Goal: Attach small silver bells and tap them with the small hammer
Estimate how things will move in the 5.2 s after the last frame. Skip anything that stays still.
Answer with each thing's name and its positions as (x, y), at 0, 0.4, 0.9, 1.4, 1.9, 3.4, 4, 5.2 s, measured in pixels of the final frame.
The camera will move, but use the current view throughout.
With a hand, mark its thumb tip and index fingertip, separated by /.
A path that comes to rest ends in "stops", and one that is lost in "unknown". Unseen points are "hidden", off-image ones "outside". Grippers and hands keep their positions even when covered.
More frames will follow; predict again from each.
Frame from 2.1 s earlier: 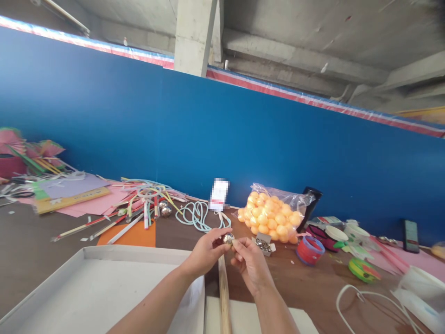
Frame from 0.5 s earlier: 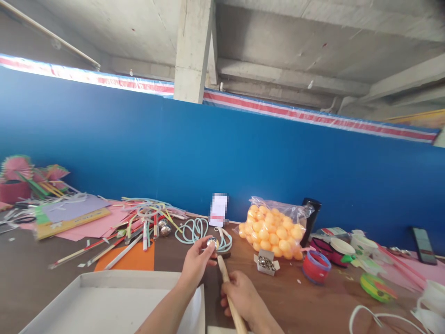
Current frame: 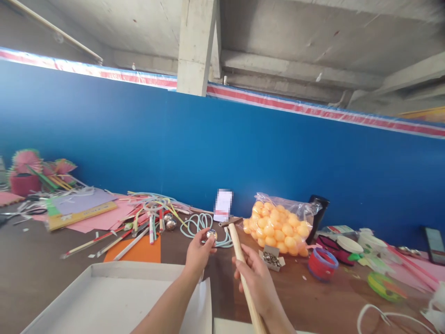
right hand: (237, 258)/(238, 245) (234, 268)/(231, 247) stops

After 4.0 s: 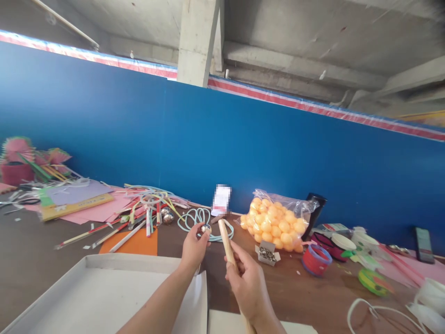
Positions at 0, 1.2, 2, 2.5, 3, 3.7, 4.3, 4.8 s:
small hammer with wooden handle: (231, 260) (230, 260) (234, 257) (230, 259) (227, 260) (232, 260) (231, 281) (227, 288)
right hand: (230, 264)/(228, 240) (229, 263)/(227, 241) (234, 258)/(234, 238) (230, 264)/(228, 241) (229, 265)/(226, 242) (232, 263)/(229, 243) (228, 268)/(224, 257) (253, 249)/(249, 248)

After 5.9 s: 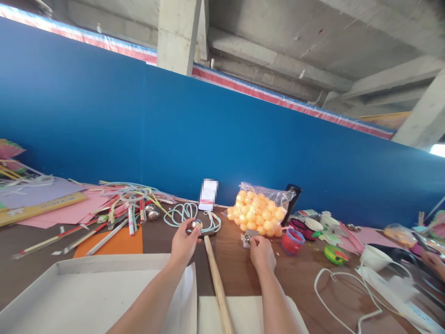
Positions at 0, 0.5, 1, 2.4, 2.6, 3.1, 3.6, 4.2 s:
small ball covered with silver bells: (197, 225) (207, 227) (216, 236) stops
left hand: (200, 224)/(195, 219) (208, 226)/(206, 220) (213, 232)/(216, 225) (217, 236)/(220, 229) stops
right hand: (254, 238)/(252, 240) (244, 230)/(242, 232) (229, 235)/(228, 235) (226, 238)/(224, 239) stops

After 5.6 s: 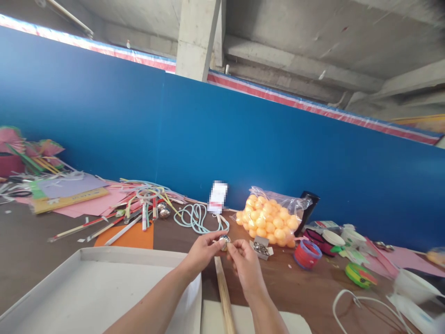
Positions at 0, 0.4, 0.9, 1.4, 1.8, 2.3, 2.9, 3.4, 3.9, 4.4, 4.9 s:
small hammer with wooden handle: (222, 281) (221, 280) (230, 257) (227, 255) (224, 252) (224, 254) (226, 250) (222, 254) (224, 251) (230, 248) (225, 250)
small ball covered with silver bells: (224, 243) (218, 234) (202, 223) stops
left hand: (225, 240)/(228, 232) (216, 231)/(219, 225) (203, 219)/(201, 216) (199, 219)/(197, 217) stops
right hand: (230, 242)/(232, 249) (220, 266)/(226, 264) (224, 254)/(226, 248) unknown

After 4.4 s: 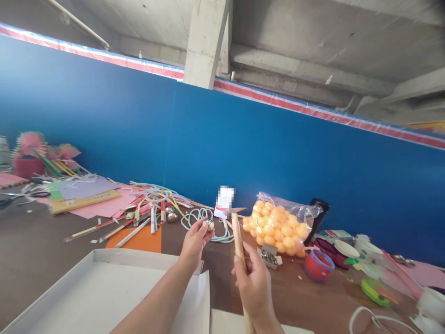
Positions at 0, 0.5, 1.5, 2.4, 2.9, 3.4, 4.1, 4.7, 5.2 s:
small hammer with wooden handle: (240, 255) (234, 257) (237, 264) (233, 283) (228, 289) stops
small ball covered with silver bells: (209, 225) (208, 227) (210, 226) (214, 228) (216, 230) (216, 231) (217, 233) stops
left hand: (207, 223)/(208, 218) (206, 223)/(206, 219) (208, 223)/(209, 218) (213, 225)/(213, 217) (215, 228)/(215, 221) (215, 228)/(216, 222) (216, 229)/(217, 224) stops
right hand: (239, 258)/(239, 242) (233, 263)/(232, 245) (236, 261)/(234, 248) (228, 269)/(223, 269) (258, 250)/(254, 250) (280, 257)/(277, 256) (278, 254)/(276, 256) (272, 251)/(273, 251) (269, 251)/(267, 253)

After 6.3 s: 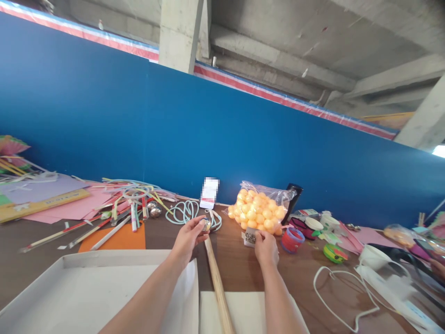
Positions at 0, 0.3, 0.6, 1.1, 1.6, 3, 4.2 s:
small ball covered with silver bells: (206, 225) (207, 226) (209, 226) (216, 232) (218, 235) stops
left hand: (205, 221)/(206, 217) (206, 221)/(206, 217) (207, 222)/(210, 218) (213, 228)/(218, 225) (216, 231)/(221, 227) (216, 231)/(222, 228) (217, 231)/(222, 234)
right hand: (258, 232)/(256, 233) (252, 228)/(249, 229) (236, 231)/(235, 234) (226, 235)/(224, 235) (227, 235)/(224, 234) (228, 236)/(226, 237) (226, 237)/(224, 238)

